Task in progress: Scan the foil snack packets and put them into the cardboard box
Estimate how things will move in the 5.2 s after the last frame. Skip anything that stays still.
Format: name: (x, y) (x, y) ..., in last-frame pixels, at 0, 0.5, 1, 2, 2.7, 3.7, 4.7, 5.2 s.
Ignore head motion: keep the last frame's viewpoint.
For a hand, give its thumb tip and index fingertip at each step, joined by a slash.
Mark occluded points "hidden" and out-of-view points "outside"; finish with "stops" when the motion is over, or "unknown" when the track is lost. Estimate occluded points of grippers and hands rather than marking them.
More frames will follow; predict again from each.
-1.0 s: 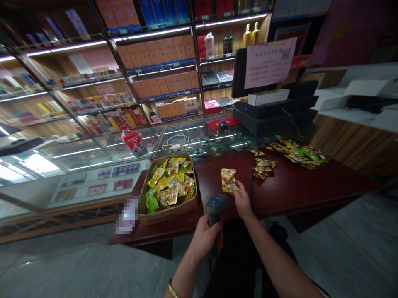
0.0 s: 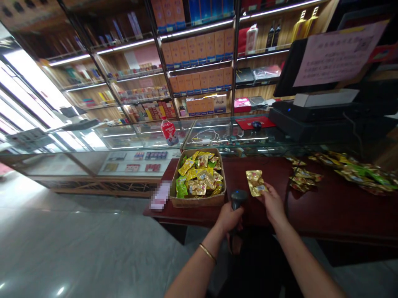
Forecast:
gold foil snack packet: (256, 183) (197, 169) stops
gold foil snack packet: (300, 184) (300, 184) (297, 188) (265, 184) (259, 189) (260, 187) (203, 152) hidden
left hand: (245, 209)/(242, 211) (244, 206)/(240, 209) (245, 205)/(240, 208) (245, 207)/(241, 209) (249, 212)/(244, 210) (250, 212)/(246, 214) (240, 204)/(238, 205) (242, 202)/(237, 205)
right hand: (260, 188)/(261, 182) (256, 174)/(255, 165) (298, 198)/(297, 192) (265, 191)/(266, 179) (255, 193)/(267, 178) (257, 192)/(267, 178) (205, 154)/(207, 147) (297, 177)/(293, 171)

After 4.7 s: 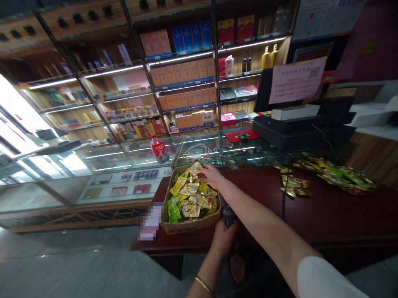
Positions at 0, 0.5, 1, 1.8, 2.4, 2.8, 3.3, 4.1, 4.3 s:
gold foil snack packet: (299, 191) (299, 191) (302, 184) (261, 202) (254, 199) (256, 199) (255, 199) hidden hidden
right hand: (198, 171)/(199, 164) (288, 186)/(284, 181) (289, 188)/(308, 183) (251, 206)/(267, 192) (251, 207)/(253, 193) (251, 207)/(251, 197) (251, 207)/(252, 197) (212, 171)/(214, 166) (247, 177)/(246, 171)

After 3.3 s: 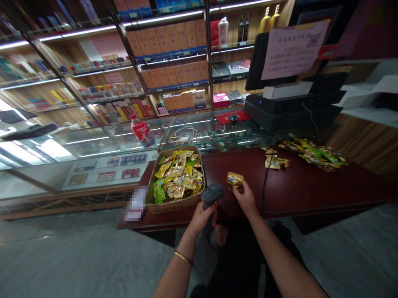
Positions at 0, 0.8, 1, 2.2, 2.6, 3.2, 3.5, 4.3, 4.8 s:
handheld barcode scanner: (211, 195) (212, 193) (213, 192) (213, 191) (216, 194) (219, 197) stops
gold foil snack packet: (283, 163) (283, 163) (283, 163) (277, 176) (235, 181) stops
left hand: (218, 204)/(217, 208) (219, 200)/(216, 205) (219, 200)/(217, 204) (219, 199)/(217, 207) (222, 204)/(219, 207) (223, 210)/(220, 211) stops
right hand: (233, 186)/(235, 178) (197, 154)/(199, 149) (231, 159)/(231, 154) (275, 179)/(286, 171) (237, 182)/(242, 169) (240, 183)/(244, 171) (240, 183)/(243, 170) stops

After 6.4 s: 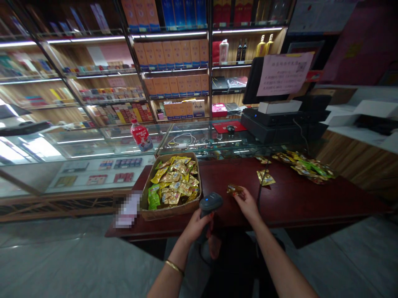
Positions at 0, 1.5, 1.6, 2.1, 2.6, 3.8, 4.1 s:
gold foil snack packet: (235, 190) (170, 180) (172, 181) hidden hidden hidden hidden
gold foil snack packet: (266, 178) (266, 178) (266, 178) (266, 178) (278, 181) (231, 195) (233, 196)
left hand: (214, 213)/(212, 217) (215, 208)/(213, 211) (215, 208)/(213, 211) (216, 207)/(213, 212) (217, 209)/(213, 214) (223, 217)/(220, 218) (225, 217)/(219, 219)
right hand: (233, 193)/(234, 187) (173, 180)/(176, 177) (174, 181)/(175, 178) (270, 174)/(280, 169) (286, 184)/(284, 177) (235, 191)/(238, 179) (237, 191)/(238, 181)

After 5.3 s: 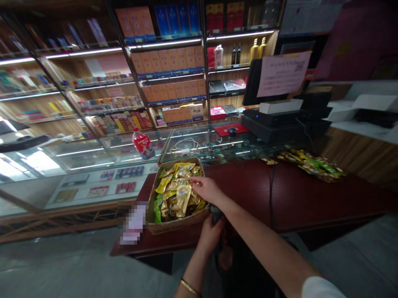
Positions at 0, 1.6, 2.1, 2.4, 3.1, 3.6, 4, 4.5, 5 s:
handheld barcode scanner: (216, 214) (221, 207) (222, 207) (222, 207) (223, 208) (224, 209) stops
bunch of gold and green snack packets: (315, 166) (292, 176) (300, 180) stops
gold foil snack packet: hidden (333, 160) (323, 156) (312, 154) hidden hidden hidden hidden hidden
gold foil snack packet: hidden hidden (291, 203) (291, 203) (286, 190) (259, 189) (236, 189) stops
right hand: (194, 183)/(189, 180) (281, 166)/(286, 164) (320, 156)/(327, 155) (304, 158)/(308, 159) (286, 195)/(296, 185) unknown

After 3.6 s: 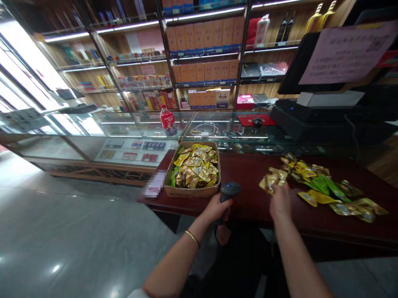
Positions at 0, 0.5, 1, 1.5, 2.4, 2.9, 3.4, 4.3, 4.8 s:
gold foil snack packet: (270, 186) (246, 180) (243, 180) (244, 180) (213, 157) hidden hidden hidden hidden
gold foil snack packet: hidden hidden hidden hidden hidden hidden (272, 167) (263, 164) (263, 164)

